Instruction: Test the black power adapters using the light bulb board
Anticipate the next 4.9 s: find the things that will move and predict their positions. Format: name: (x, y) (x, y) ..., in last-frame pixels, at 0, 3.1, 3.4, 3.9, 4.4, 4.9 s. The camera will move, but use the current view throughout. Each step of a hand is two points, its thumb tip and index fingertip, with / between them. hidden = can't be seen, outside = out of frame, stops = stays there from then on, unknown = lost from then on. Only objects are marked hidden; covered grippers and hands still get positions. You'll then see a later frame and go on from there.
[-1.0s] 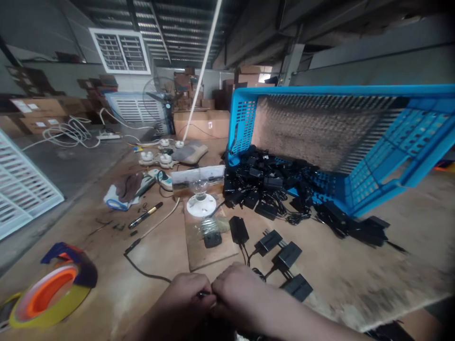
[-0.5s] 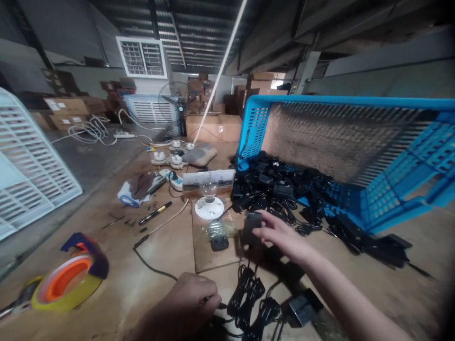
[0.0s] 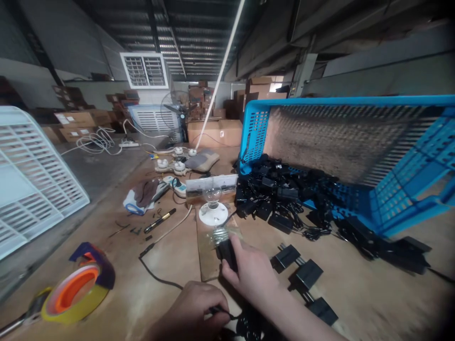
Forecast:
black test lead with connector: (162, 280) (153, 300) (165, 299) (168, 289) (165, 278) (159, 282)
flat black power adapter: hidden (297, 223) (257, 240) (257, 246) (250, 246) (223, 254)
left hand: (224, 318)/(226, 319) (209, 323)/(204, 330) (227, 304)/(231, 310) (228, 324)/(227, 338) (229, 307)/(221, 317) (229, 328)/(223, 324)
right hand: (229, 260)/(229, 246) (285, 235)/(279, 236) (252, 288)/(245, 290) (271, 254)/(264, 230) (245, 249)/(248, 234) (227, 256)/(227, 248)

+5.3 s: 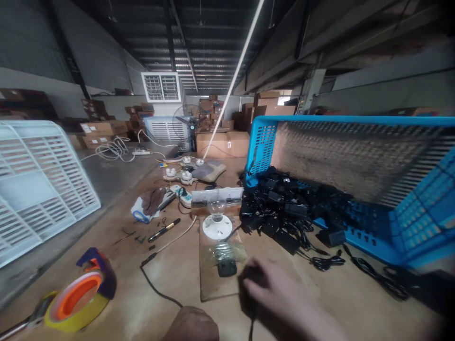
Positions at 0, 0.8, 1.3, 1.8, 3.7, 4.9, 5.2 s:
flat black power adapter: (255, 278) (322, 335) stops
black power adapter: hidden (277, 255) (281, 250) (263, 264) (238, 276) (297, 302) (297, 302)
right hand: (254, 275)/(252, 271) (278, 263)/(275, 260) (269, 302)/(256, 288) (240, 325)/(240, 322) (236, 300)/(233, 248) (322, 249)/(321, 250) (311, 226)/(310, 224)

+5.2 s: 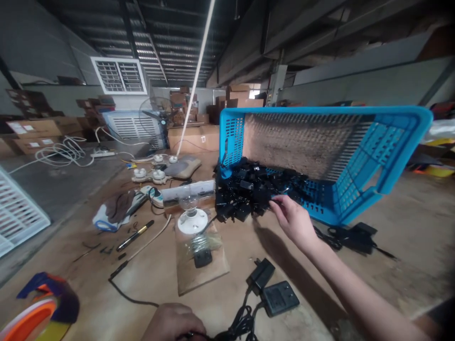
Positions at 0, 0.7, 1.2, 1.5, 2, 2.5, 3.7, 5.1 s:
black power adapter: (263, 198) (238, 252) (241, 252) (234, 235) (201, 263) (203, 261) (243, 253) (243, 253)
black power adapter: hidden hidden hidden hidden hidden hidden (236, 236) (208, 264)
left hand: (210, 337)/outside (201, 315)/(193, 326) (202, 326)/(204, 329) (202, 318)/(202, 333) (202, 325)/(203, 330) (201, 318)/(196, 335) (208, 327)/(206, 334) (202, 331)/(203, 331)
right hand: (271, 208)/(271, 207) outside/(201, 337) (251, 262)/(227, 243) (235, 243)/(232, 230) (206, 267)/(209, 257) (204, 269)/(206, 258) (222, 277)/(217, 283) (211, 257)/(211, 237)

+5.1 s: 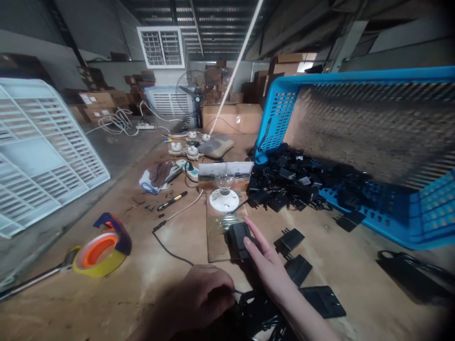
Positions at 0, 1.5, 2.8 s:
black power adapter: (240, 241) (307, 240) (283, 233)
left hand: (230, 296)/(231, 297) (235, 297)/(232, 307) (231, 283)/(233, 287)
right hand: (246, 236)/(243, 217) (316, 224)/(303, 221) (286, 245)/(274, 222)

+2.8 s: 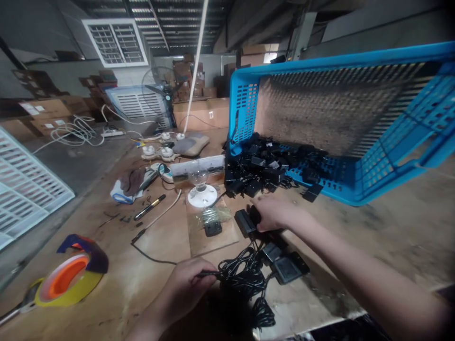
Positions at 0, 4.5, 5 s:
right hand: (260, 227)/(249, 209) (277, 174)/(267, 174) (236, 180)/(239, 176)

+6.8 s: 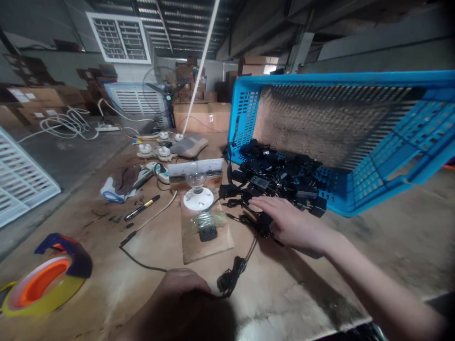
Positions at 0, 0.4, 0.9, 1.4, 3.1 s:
bulky black power adapter: (264, 223) (278, 254) (207, 237) (200, 242) hidden
left hand: (206, 297)/(212, 299) (206, 314)/(204, 325) (204, 303)/(205, 310) (203, 295)/(198, 302) (208, 320)/(211, 311)
right hand: (270, 229)/(245, 208) (279, 263)/(277, 253) (211, 245)/(214, 223) (205, 244)/(209, 232) (250, 237)/(266, 222)

